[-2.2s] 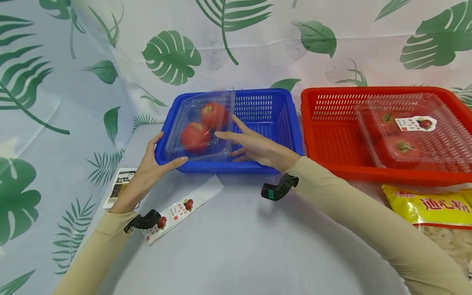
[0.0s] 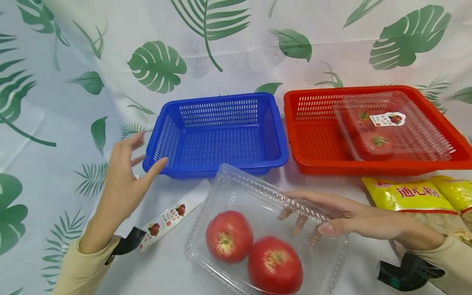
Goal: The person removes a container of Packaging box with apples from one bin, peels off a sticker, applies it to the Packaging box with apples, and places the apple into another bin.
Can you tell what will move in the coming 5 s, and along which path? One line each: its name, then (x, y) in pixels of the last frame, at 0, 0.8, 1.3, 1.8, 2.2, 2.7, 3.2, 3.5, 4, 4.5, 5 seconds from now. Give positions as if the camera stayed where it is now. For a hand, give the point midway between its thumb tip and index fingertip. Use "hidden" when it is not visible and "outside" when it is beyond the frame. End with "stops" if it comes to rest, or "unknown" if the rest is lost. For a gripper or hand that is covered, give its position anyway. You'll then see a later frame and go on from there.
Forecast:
clear plastic box of apples: (265, 236) (274, 240) (270, 219) (273, 211) stops
white sticker backing strip: (176, 215) (176, 215) (176, 215) (176, 215) (176, 215) (176, 215) (176, 215) (185, 204) (179, 213) (190, 220) (250, 174)
apple label sticker: (174, 215) (174, 215) (174, 215) (174, 215) (174, 215) (174, 215) (174, 215) (177, 210) (177, 212) (192, 214) (237, 175)
left hand: (170, 151) (238, 202) (233, 191) (235, 188) (234, 192) (230, 191) (192, 196) (184, 208) (186, 217) (201, 219) (244, 185)
right hand: (309, 208) (309, 193) (316, 184) (314, 184) (314, 181) (313, 179) (313, 180) (314, 181) (315, 181) (329, 185) (264, 190)

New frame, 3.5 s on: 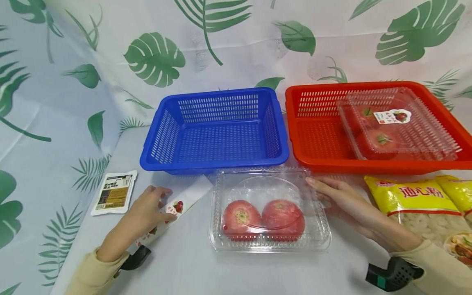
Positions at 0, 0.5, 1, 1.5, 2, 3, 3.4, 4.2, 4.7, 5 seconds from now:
white sticker backing strip: (181, 205) (174, 214) (181, 226) (237, 183) (238, 193) (255, 153) (244, 167) (245, 188) (239, 175) (208, 182)
apple label sticker: (175, 208) (175, 210) (189, 215) (236, 177) (241, 174) (253, 157) (251, 159) (254, 176) (256, 164) (256, 166)
left hand: (182, 205) (184, 215) (199, 217) (243, 184) (255, 185) (250, 174) (252, 176) (253, 183) (240, 190) (210, 192)
right hand: (315, 179) (316, 180) (330, 184) (263, 191) (255, 186) (262, 173) (258, 179) (260, 183) (272, 168) (275, 165)

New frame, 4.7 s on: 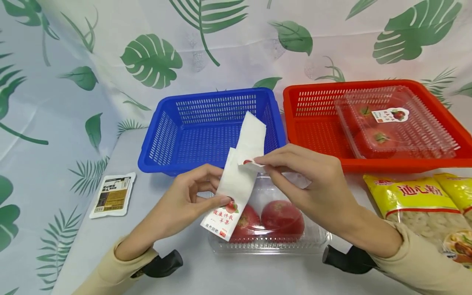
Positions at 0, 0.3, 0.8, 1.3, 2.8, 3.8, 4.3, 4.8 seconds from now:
white sticker backing strip: (236, 176) (205, 184) (170, 212) (172, 215) hidden (187, 183) stops
apple label sticker: (251, 165) (252, 169) (252, 175) (259, 174) (256, 186) (264, 195) (262, 200) (260, 203)
left hand: (238, 191) (208, 193) (173, 218) (177, 218) (258, 193) (264, 202) (261, 206) (260, 209)
right hand: (269, 169) (272, 165) (272, 171) (272, 175) (268, 187) (271, 192) (268, 198) (266, 202)

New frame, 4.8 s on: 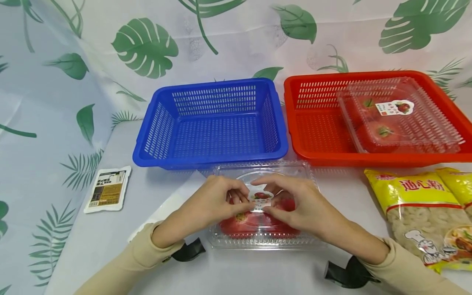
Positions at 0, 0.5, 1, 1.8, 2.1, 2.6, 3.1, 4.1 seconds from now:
left hand: (259, 205) (258, 203) (259, 193) (261, 187) (259, 182) (255, 183) (262, 202) (260, 222)
right hand: (266, 198) (267, 193) (267, 192) (265, 191) (267, 188) (267, 193) (275, 202) (279, 218)

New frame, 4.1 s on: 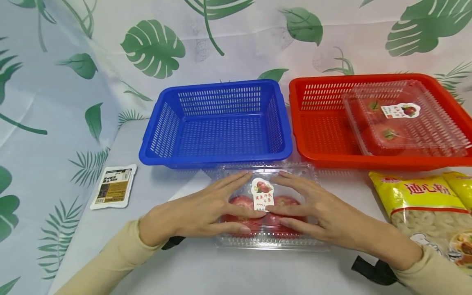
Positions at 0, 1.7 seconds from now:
clear plastic box of apples: (269, 207) (266, 235)
apple label sticker: (263, 195) (257, 227)
left hand: (263, 222) (232, 195)
right hand: (282, 218) (323, 206)

